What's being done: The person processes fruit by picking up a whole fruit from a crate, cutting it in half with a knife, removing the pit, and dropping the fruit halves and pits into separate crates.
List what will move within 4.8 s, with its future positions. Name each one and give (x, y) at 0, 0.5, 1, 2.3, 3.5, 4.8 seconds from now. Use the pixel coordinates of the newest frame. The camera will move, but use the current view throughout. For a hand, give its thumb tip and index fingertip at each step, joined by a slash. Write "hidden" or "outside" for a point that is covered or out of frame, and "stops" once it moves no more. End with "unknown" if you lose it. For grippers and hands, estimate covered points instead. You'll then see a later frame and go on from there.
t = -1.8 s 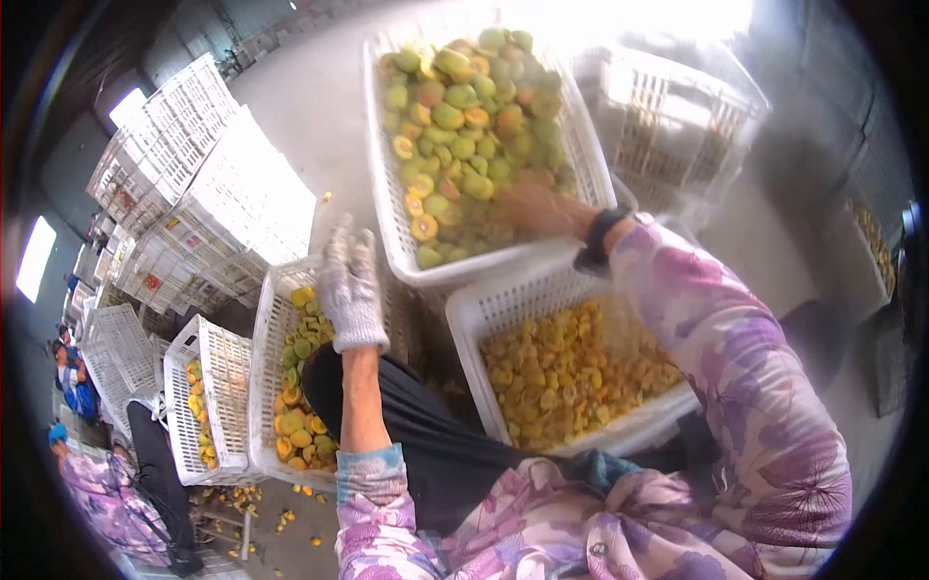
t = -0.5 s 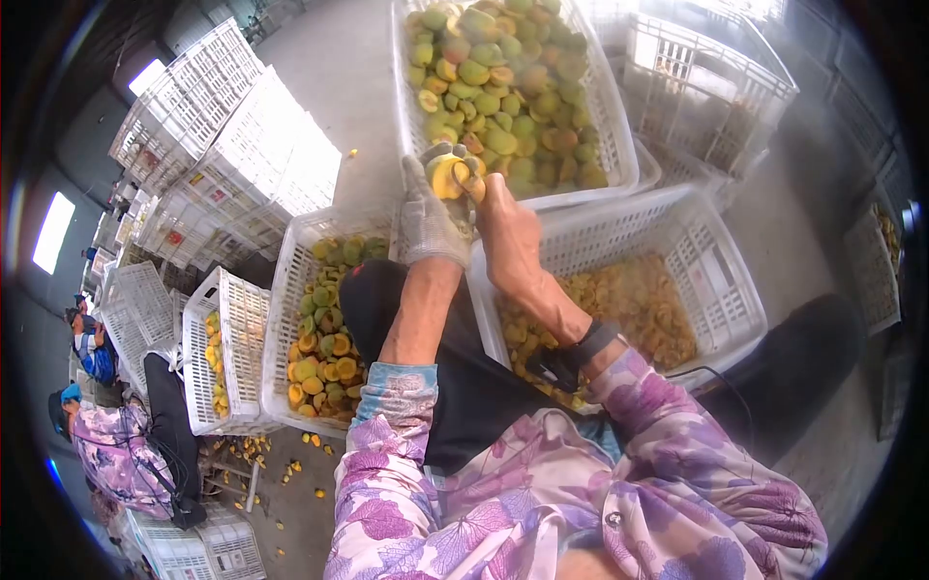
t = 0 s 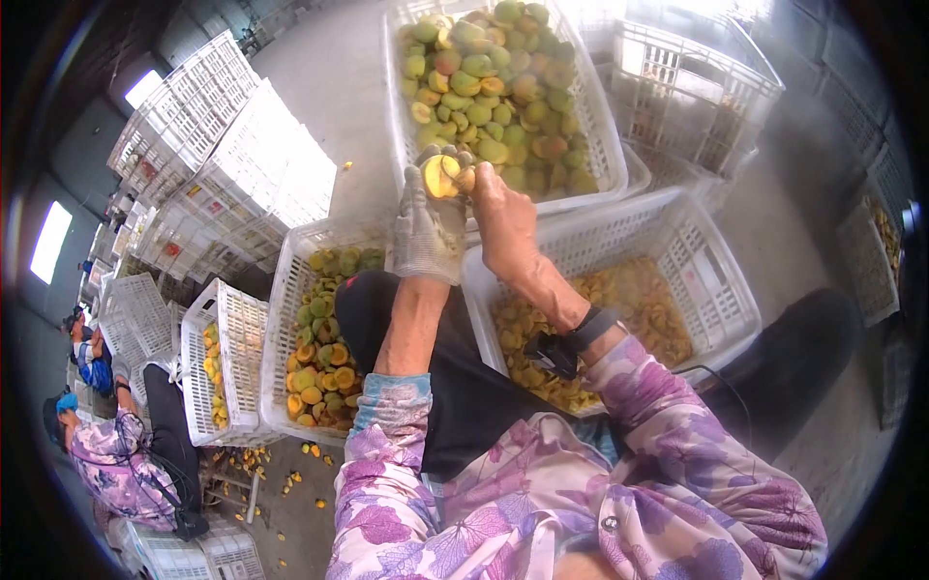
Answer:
short pitting knife with wooden handle: (464, 178) (450, 181) (481, 192) (473, 235) (479, 250) (508, 229)
yellow-green peach half: (443, 175) (430, 178) (462, 190) (457, 220) (475, 232) (475, 230)
left hand: (409, 168)/(439, 150) (399, 170)/(428, 156) (423, 169)/(459, 159) (439, 190)/(454, 198) (440, 171)/(473, 214) (441, 189)/(463, 210)
right hand: (484, 195)/(486, 187) (476, 213)/(470, 187) (513, 224)/(492, 179) (491, 264)/(490, 238) (502, 282)/(493, 255) (534, 247)/(511, 228)

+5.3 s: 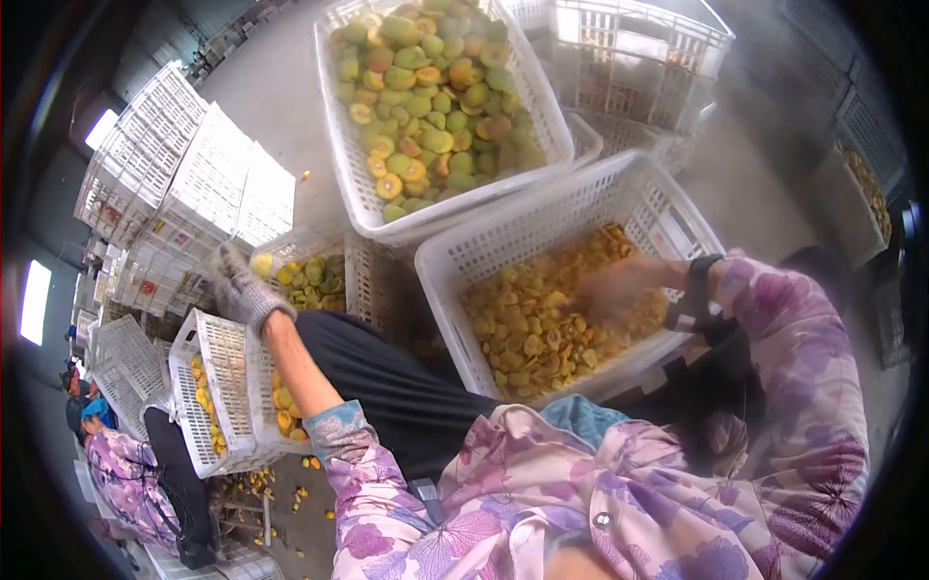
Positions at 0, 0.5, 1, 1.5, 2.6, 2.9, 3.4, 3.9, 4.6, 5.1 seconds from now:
short pitting knife with wooden handle: (485, 219) (514, 220) (538, 262) (517, 247) (451, 173) (434, 155) (431, 209) (409, 202) (441, 204) (438, 243)
small yellow peach piece with pit: hidden (489, 215) (510, 270) (494, 241) hidden hidden hidden hidden hidden hidden
yellow-green peach half: hidden hidden hidden hidden hidden (426, 165) (374, 195) (382, 200) (411, 192) (422, 231)
left hand: (235, 248)/(236, 244) (417, 202)/(418, 179) (512, 245)/(519, 243) (503, 239)/(505, 234) (447, 213)/(449, 202) (377, 180)/(418, 169) (336, 182)/(367, 165) (339, 183)/(387, 172) (375, 169)/(412, 165) (372, 190)/(404, 208)
right hand: (601, 312)/(588, 304) (540, 243)/(538, 240) (550, 273)/(541, 264) (537, 266)/(535, 251) (490, 157)/(491, 154) (443, 179)/(432, 163) (444, 224)/(442, 208) (424, 220)/(425, 206) (447, 231)/(445, 222) (456, 269)/(445, 240)

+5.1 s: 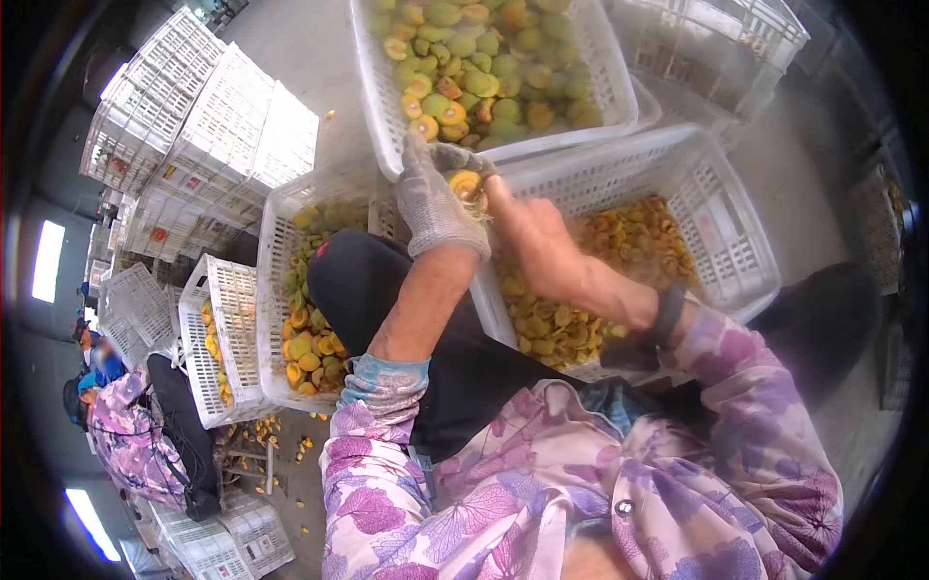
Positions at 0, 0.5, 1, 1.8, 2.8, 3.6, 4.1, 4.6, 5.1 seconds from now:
short pitting knife with wooden handle: (480, 199) hidden hidden hidden hidden hidden hidden hidden (413, 174)
left hand: (408, 132)/(446, 155) (433, 148)/(457, 159) (414, 143)/(453, 164) (378, 149)/(415, 166) (444, 129)/(466, 184) (297, 167)/(271, 161) (375, 126)/(381, 119) (379, 132)/(404, 114) (329, 144)/(381, 145)
right hand: (498, 229)/(489, 196) (497, 225)/(487, 202) (476, 223)/(463, 200) (457, 229)/(449, 185) (455, 212)/(455, 225) (488, 83)/(491, 87) (478, 76)/(471, 66) (405, 142)/(396, 125) (437, 194)/(434, 174)

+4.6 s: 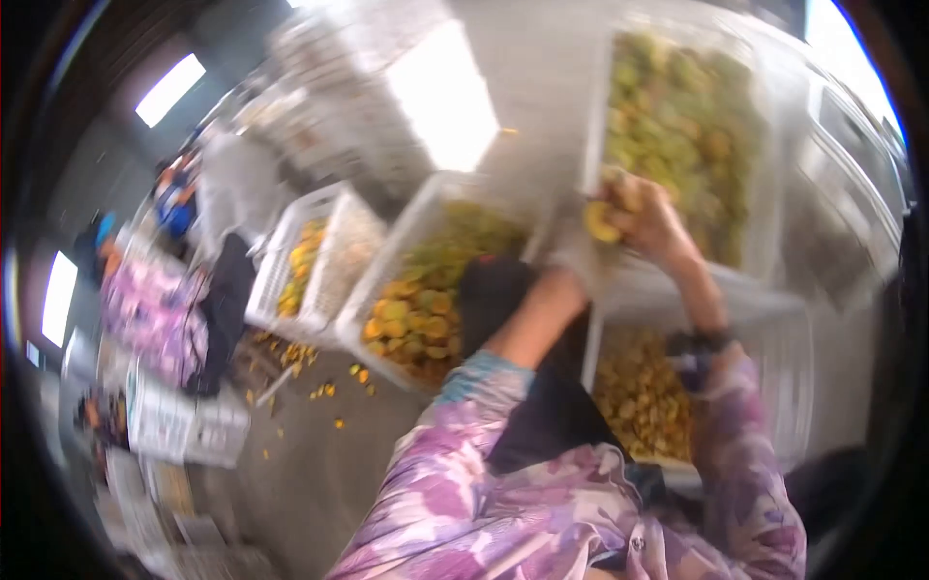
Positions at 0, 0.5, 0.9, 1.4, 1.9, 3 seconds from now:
short pitting knife with wooden handle: hidden (608, 238) (601, 245) (641, 300) hidden hidden
yellow-green peach half: (601, 220) (600, 224) (603, 228) (607, 251) hidden hidden
left hand: (607, 193)/(626, 189) (572, 180)/(606, 205) (580, 176)/(614, 216) (588, 202)/(607, 216) (466, 194)/(485, 178) (614, 224)/(627, 204)
right hand: (620, 212)/(618, 194) (616, 263)/(623, 247) (608, 274)/(616, 251) (641, 334)/(645, 330) (643, 195)/(643, 187) (635, 222)/(639, 184)

